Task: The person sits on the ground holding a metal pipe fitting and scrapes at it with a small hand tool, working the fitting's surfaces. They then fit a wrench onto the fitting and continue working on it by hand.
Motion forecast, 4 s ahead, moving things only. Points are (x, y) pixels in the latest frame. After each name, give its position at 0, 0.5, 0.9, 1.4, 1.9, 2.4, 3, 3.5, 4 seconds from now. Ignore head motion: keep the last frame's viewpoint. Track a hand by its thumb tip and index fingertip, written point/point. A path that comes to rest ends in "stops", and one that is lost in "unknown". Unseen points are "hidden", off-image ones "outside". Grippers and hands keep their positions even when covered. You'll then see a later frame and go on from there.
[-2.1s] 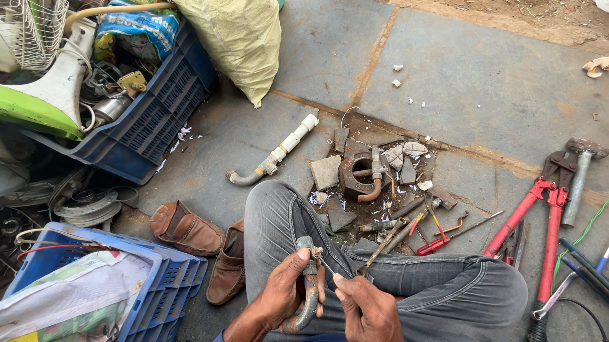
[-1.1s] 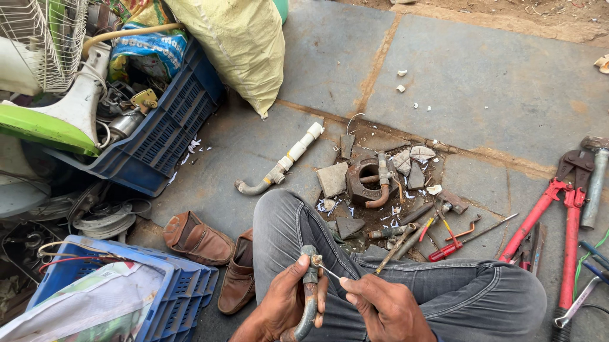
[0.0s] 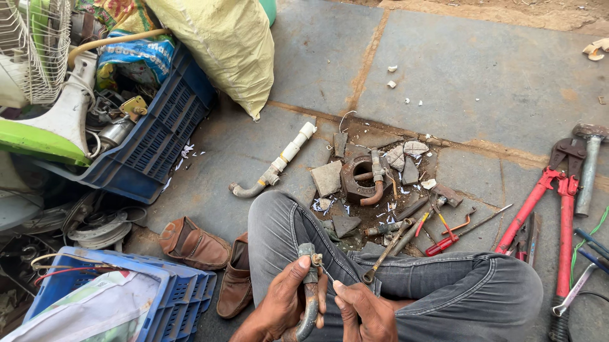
curved metal pipe fitting with valve: (310, 285) (307, 290) (303, 286) (300, 279) (301, 281) (302, 284) (302, 289) stops
green-handled screwdriver: (332, 279) (330, 280) (329, 288) (331, 290) (344, 300) (338, 297) (330, 298) (335, 307) (339, 318)
left hand: (301, 256)/(322, 275) (302, 265)/(317, 274) (305, 276)/(313, 283) (302, 280)/(313, 273) (308, 287)/(310, 272) (316, 295)/(303, 273) (300, 292)/(320, 282) (304, 297)/(310, 273) (310, 301)/(303, 273)
right hand: (338, 297)/(337, 286) (340, 299)/(335, 284) (339, 308)/(335, 291) (343, 312)/(337, 291) (359, 321)/(341, 298) (353, 320)/(341, 302) (344, 314)/(338, 300) (355, 328)/(337, 306) (352, 337)/(337, 311)

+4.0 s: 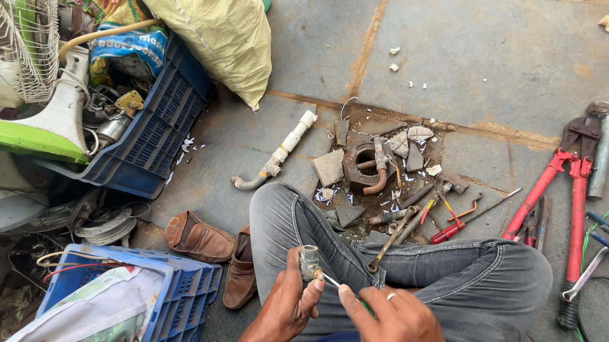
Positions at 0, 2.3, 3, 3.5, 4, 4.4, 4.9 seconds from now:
curved metal pipe fitting with valve: (310, 267) hidden (312, 226) (300, 225) (295, 229) (286, 244) (295, 296)
green-handled screwdriver: (348, 294) hidden (355, 241) (343, 242) (342, 248) (339, 272) (367, 304)

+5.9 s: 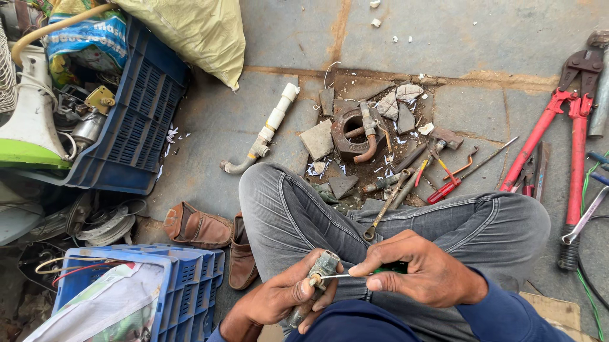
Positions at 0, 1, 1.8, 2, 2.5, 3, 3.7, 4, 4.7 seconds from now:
curved metal pipe fitting with valve: (317, 278) (313, 252) (312, 255) (307, 251) (320, 239) (323, 239) (316, 230) (315, 230) (311, 223)
green-handled screwdriver: (362, 274) (362, 275) (357, 278) (345, 269) (361, 251) (356, 254) (353, 252) (340, 247) (342, 236)
left hand: (308, 279)/(341, 270) (323, 266)/(314, 233) (316, 271)/(318, 239) (324, 270)/(307, 230) (324, 253)/(331, 231) (324, 253)/(337, 240) (322, 243)/(331, 228) (322, 240)/(327, 227) (319, 238)/(320, 208)
right hand: (368, 288)/(355, 277) (379, 291)/(358, 268) (381, 299)/(355, 275) (365, 292)/(350, 269) (363, 265)/(352, 252) (367, 258)/(351, 252) (348, 261)/(341, 245) (350, 263)/(343, 247) (351, 252)/(345, 235)

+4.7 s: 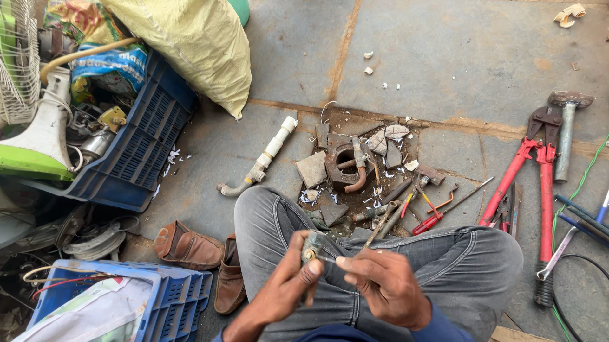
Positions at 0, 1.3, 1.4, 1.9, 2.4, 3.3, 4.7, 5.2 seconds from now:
curved metal pipe fitting with valve: (313, 251) (319, 253) (321, 252) (354, 217) (404, 172) (391, 170) (406, 159) (407, 161)
green-handled screwdriver: (341, 263) (348, 268) (348, 267) (379, 234) (424, 175) (460, 198) (480, 173) (480, 173)
left hand: (321, 264)/(321, 237) (332, 268)/(314, 233) (329, 266)/(318, 233) (361, 229)/(360, 207) (409, 182)/(400, 161) (401, 177)/(390, 164) (411, 165)/(398, 155) (406, 170)/(399, 170)
right hand: (349, 278)/(344, 262) (361, 288)/(351, 265) (361, 287)/(351, 264) (391, 257)/(383, 232) (431, 191)/(427, 173) (459, 199)/(462, 195) (413, 169)/(419, 161) (413, 167)/(420, 160)

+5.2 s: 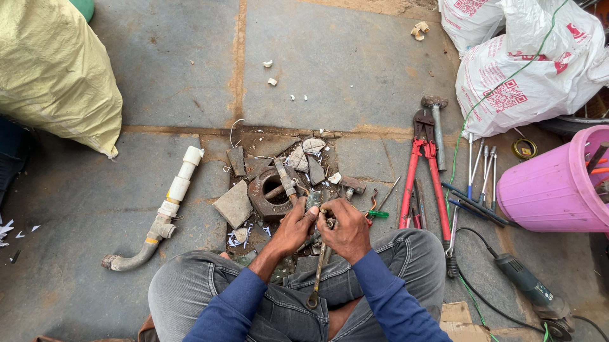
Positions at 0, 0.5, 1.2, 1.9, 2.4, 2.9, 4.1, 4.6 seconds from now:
curved metal pipe fitting with valve: (313, 202) (311, 201) (313, 202) (304, 215) (305, 217) (301, 213) (316, 219) (316, 210)
small brass valve part: (325, 211) (323, 212) (320, 213) (332, 229) (343, 224) (354, 204) (329, 212) (346, 215)
left hand: (313, 209)/(306, 204) (311, 202)/(306, 196) (311, 203)/(309, 202) (295, 197)/(318, 204) (291, 198)/(315, 206) (289, 193)/(311, 206) (305, 198)/(324, 206) (309, 199)/(323, 209)
right hand: (321, 214)/(326, 207) (314, 215)/(326, 213) (318, 216)/(326, 214) (335, 224)/(328, 222) (352, 218)/(340, 205) (367, 201)/(363, 198) (327, 221)/(330, 211) (346, 218)/(346, 208)

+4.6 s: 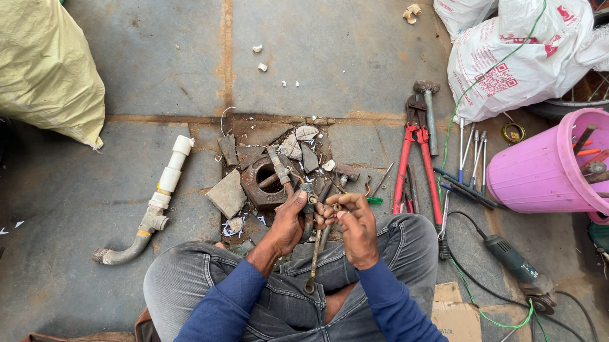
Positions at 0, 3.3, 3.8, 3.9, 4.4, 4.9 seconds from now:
curved metal pipe fitting with valve: (308, 202) hidden hidden hidden (302, 176) (321, 173)

